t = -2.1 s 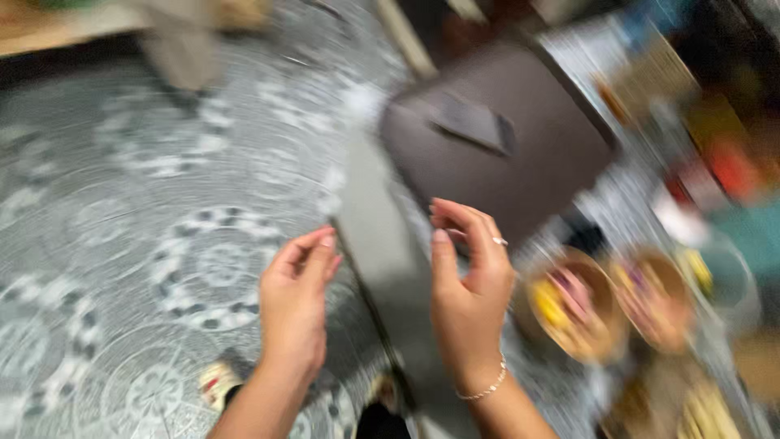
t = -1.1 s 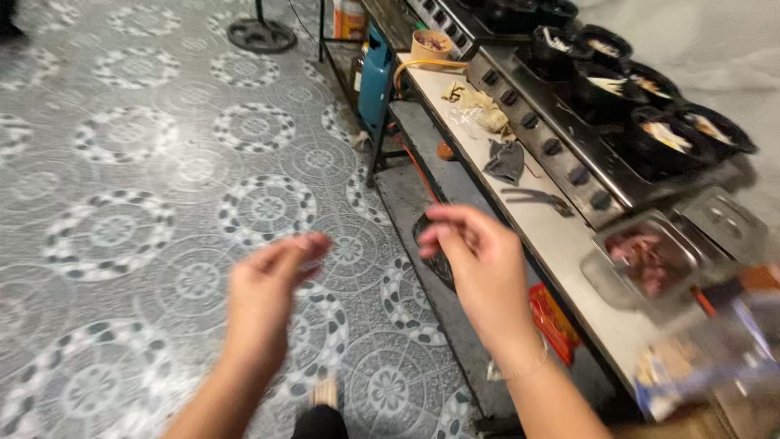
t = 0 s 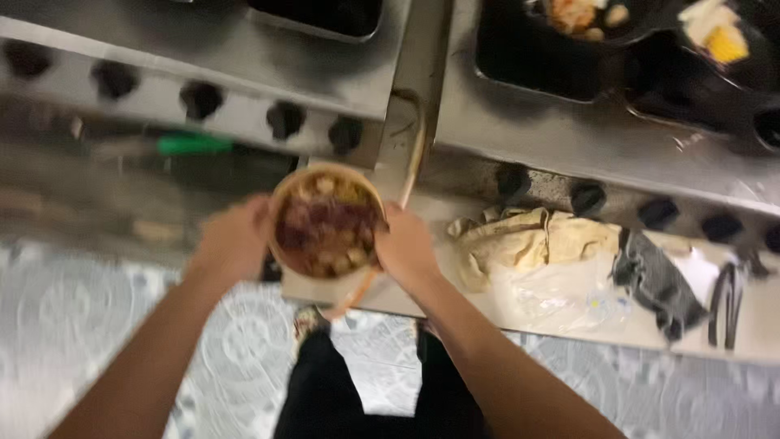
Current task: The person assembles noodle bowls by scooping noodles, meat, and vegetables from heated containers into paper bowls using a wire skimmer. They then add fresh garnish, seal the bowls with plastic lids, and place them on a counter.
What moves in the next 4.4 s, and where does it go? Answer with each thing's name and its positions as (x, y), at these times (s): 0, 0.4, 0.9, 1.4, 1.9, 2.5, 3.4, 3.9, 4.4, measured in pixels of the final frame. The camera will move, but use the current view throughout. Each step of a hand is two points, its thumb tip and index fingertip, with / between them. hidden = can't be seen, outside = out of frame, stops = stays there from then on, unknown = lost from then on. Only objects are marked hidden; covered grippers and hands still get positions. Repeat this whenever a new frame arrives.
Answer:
paper noodle bowl with red cabbage and meatballs: (327, 222) (325, 275) outside outside outside outside outside outside outside
left hand: (268, 214)/(263, 200) (264, 220)/(269, 192) outside outside outside outside outside outside outside
right hand: (379, 229)/(375, 224) (394, 274)/(385, 270) outside outside outside outside outside outside outside

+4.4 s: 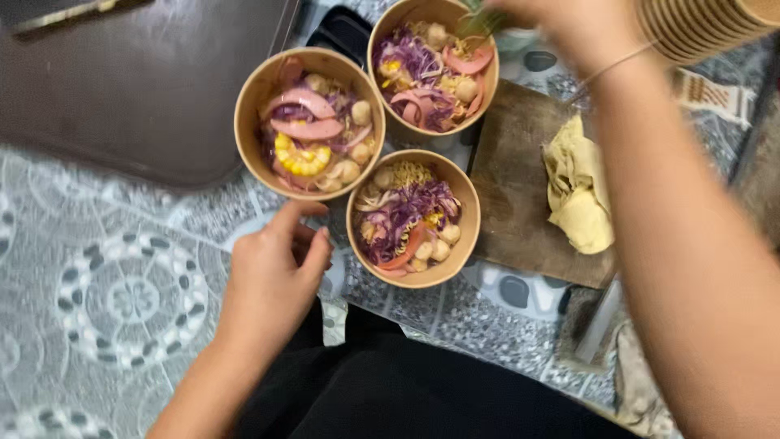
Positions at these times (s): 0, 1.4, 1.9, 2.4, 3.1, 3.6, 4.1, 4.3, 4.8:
pinch of chopped green herbs: hidden hidden (343, 126) (306, 130) stops
left hand: (328, 233)/(325, 215) (319, 197)/(336, 188) (271, 206)/(288, 194) (297, 206)/(315, 194) (317, 222)/(332, 213) (351, 173)/(366, 162) (340, 180)/(355, 169) (324, 191)/(342, 179) (309, 206)/(326, 194)
right hand: (494, 16)/outside (526, 28)/(535, 1) (376, 120)/(381, 99) (473, 147)/(481, 122) (359, 117)/(359, 93) (524, 23)/(536, 6) outside (388, 116)/(391, 96) (497, 61)/(505, 38)

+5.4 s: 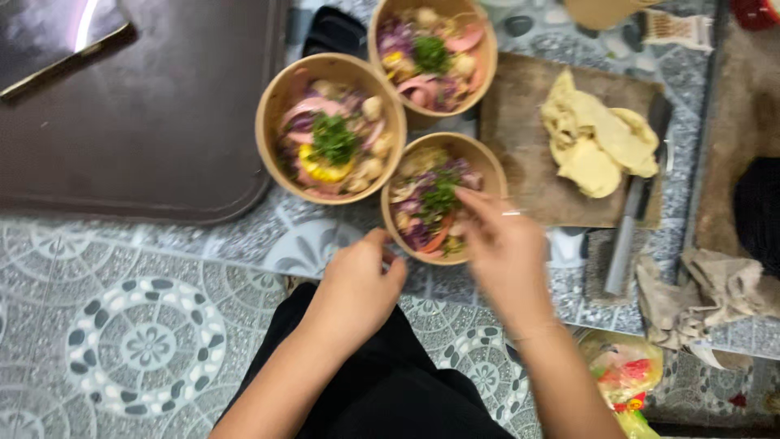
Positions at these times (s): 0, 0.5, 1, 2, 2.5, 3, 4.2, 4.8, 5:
clear plastic lid: hidden hidden hidden hidden hidden outside (442, 198) (500, 200) (517, 187)
clear plastic lid: hidden hidden hidden hidden hidden outside (443, 199) (502, 203) (522, 191)
clear plastic lid: hidden hidden hidden hidden hidden outside (569, 212) stops
clear plastic lid: hidden hidden hidden hidden hidden outside (569, 212) stops
left hand: (400, 255)/(392, 242) (410, 200)/(401, 200) (468, 128)/(456, 120) outside unknown
right hand: (467, 222)/(462, 192) (441, 220)/(439, 199) (503, 123)/(509, 104) outside unknown

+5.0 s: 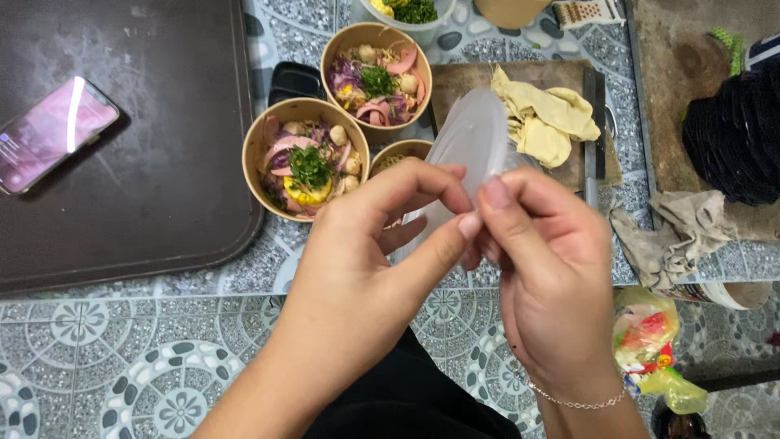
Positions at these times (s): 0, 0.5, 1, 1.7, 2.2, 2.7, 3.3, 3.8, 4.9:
paper noodle bowl with red cabbage and meatballs: (402, 165) (402, 165) (402, 165) (402, 165) (402, 165) (402, 165) (402, 165) (402, 165) (428, 209)
clear plastic lid: (461, 165) (528, 152) (563, 149) (612, 21) (573, 42) (470, 100) (418, 196) (408, 189) (426, 204)
clear plastic lid: (461, 165) (499, 142) (478, 151) (582, 24) (523, 47) (528, 137) (503, 65) stops
left hand: (472, 226)/(463, 214) (485, 125)/(489, 125) (446, 66)/(449, 70) (623, 127)/(626, 110) (618, 120)/(610, 105) (326, 42)/(338, 61) (348, 220)/(354, 227) (340, 224)/(346, 232) (368, 222)/(345, 208)
right hand: (498, 190)/(478, 215) (463, 253)/(488, 253) (452, 287)/(468, 253) (720, 113)/(625, 94) (622, 107)/(568, 127) (589, 194)/(577, 197) (439, 194)/(444, 154) (400, 211)/(394, 160) (403, 202)/(410, 157)

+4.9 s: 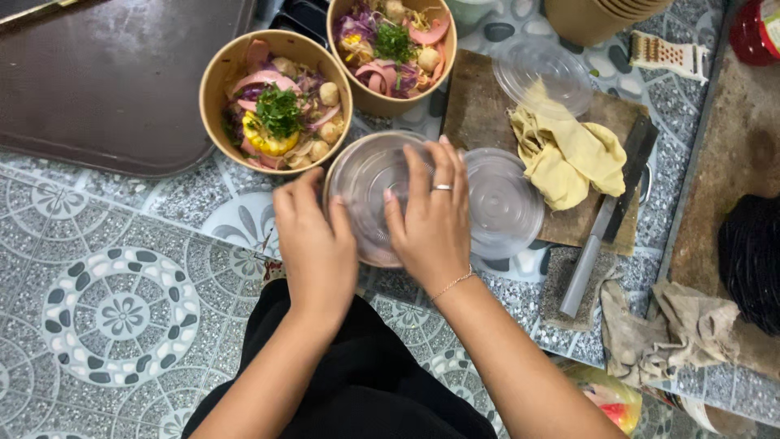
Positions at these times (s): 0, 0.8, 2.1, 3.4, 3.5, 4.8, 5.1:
paper noodle bowl with red cabbage and meatballs: (390, 205) (388, 201) (385, 231) stops
paper noodle bowl with corn slice: (277, 102) (277, 102) (277, 102) (303, 148) (311, 145) (295, 149) (272, 126)
clear plastic lid: (390, 198) (388, 198) (386, 231) stops
clear plastic lid: (542, 78) (542, 78) (566, 64) (287, 119) (297, 118) (295, 146) (273, 125)
clear plastic lid: (494, 204) (494, 204) (494, 204) (494, 204) (494, 204) (494, 204) (495, 224)
clear plastic lid: (494, 204) (494, 204) (494, 204) (494, 204) (494, 204) (494, 204) (495, 224)
left hand: (340, 198)/(322, 175) (326, 204)/(322, 189) (343, 245)/(321, 192) (274, 84)/(280, 73) (282, 89)/(291, 74) (244, 129)/(270, 79) (379, 135)/(400, 101)
right hand: (387, 190)/(410, 145) (362, 208)/(390, 137) (552, 65)/(555, 54) (291, 157)/(351, 127) (299, 159)/(360, 130) (432, 183)/(469, 158) (521, 254)/(517, 263)

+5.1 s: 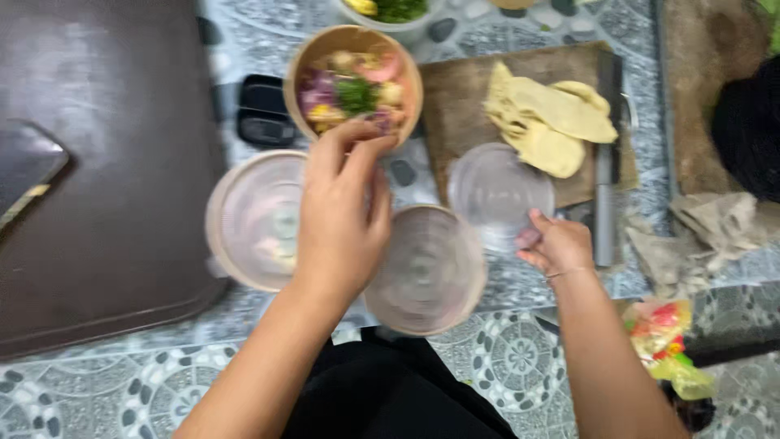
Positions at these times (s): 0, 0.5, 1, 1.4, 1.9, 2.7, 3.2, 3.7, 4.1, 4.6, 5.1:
paper noodle bowl with sausage slices: (353, 90) (353, 90) (353, 90) (353, 90) (353, 90) (353, 90) (353, 90) (353, 90) (353, 90) (353, 90) (361, 129)
clear plastic lid: (501, 195) (634, 128) (694, 122) (682, 128) (439, 52) (353, 88) (360, 113) (363, 111) (363, 112) (397, 70) (435, 64)
clear plastic lid: (501, 195) (630, 128) (671, 117) (669, 124) (691, 105) (474, 71) stops
left hand: (377, 182)/(385, 144) (554, 87)/(560, 61) (576, 107)/(564, 100) (594, 169)/(587, 170) outside/(361, 3) (282, 89)/(280, 88) (308, 149)/(292, 156) (314, 132)/(310, 98) (311, 117)/(304, 108) (406, 46)/(408, 37) (374, 55)/(372, 75)
right hand: (533, 211)/(532, 219) (626, 155)/(590, 145) (594, 145)/(573, 126) (619, 131)/(603, 168) (703, 167)/(687, 181) (371, 126)/(401, 66) (365, 145)/(394, 90) (351, 144)/(382, 83) (400, 110)/(427, 71) (436, 71)/(441, 25) (449, 70)/(446, 37)

